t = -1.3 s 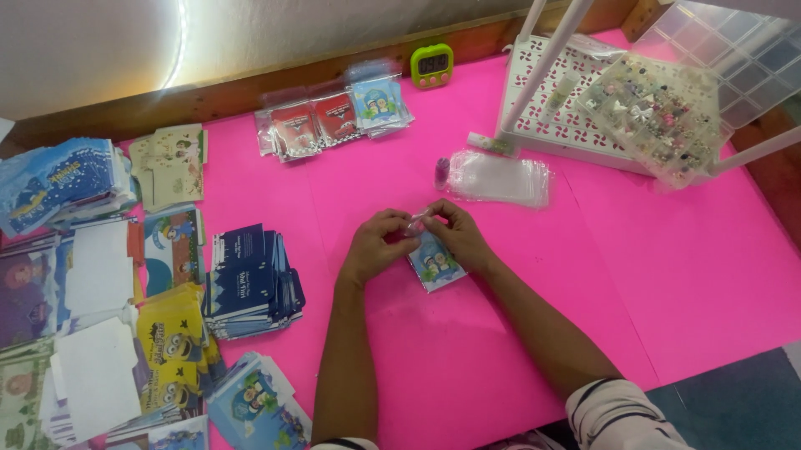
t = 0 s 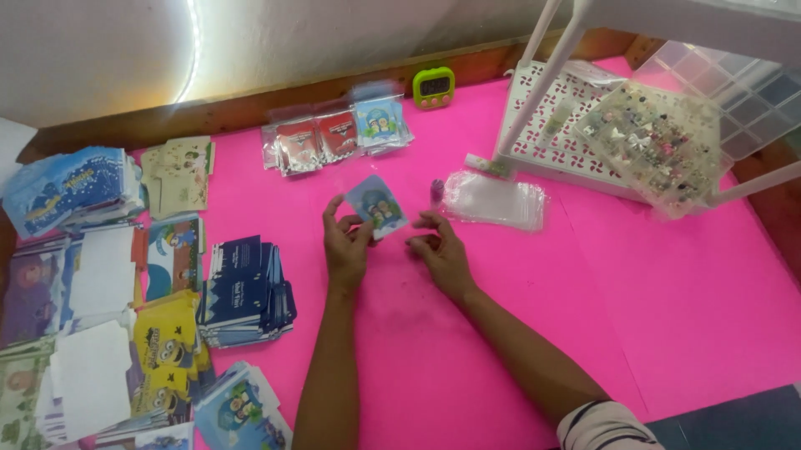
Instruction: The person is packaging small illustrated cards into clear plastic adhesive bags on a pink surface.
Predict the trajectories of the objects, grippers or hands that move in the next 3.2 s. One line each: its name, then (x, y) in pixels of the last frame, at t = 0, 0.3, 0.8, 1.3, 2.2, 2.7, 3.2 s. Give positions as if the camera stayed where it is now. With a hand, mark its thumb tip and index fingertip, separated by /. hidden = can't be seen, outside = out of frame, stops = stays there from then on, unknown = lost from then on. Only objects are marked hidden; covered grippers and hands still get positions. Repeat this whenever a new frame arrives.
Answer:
blue illustrated card in clear plastic bag: (374, 204) (363, 119) (375, 119) (388, 119) stops
left hand: (367, 225)/(340, 197) (355, 149)/(330, 113) (379, 122)/(368, 116) (405, 158)/(387, 97) (366, 165)/(372, 129) (363, 139)/(364, 132) (387, 148)/(382, 142)
right hand: (414, 239)/(421, 214) (403, 242)/(401, 233) stops

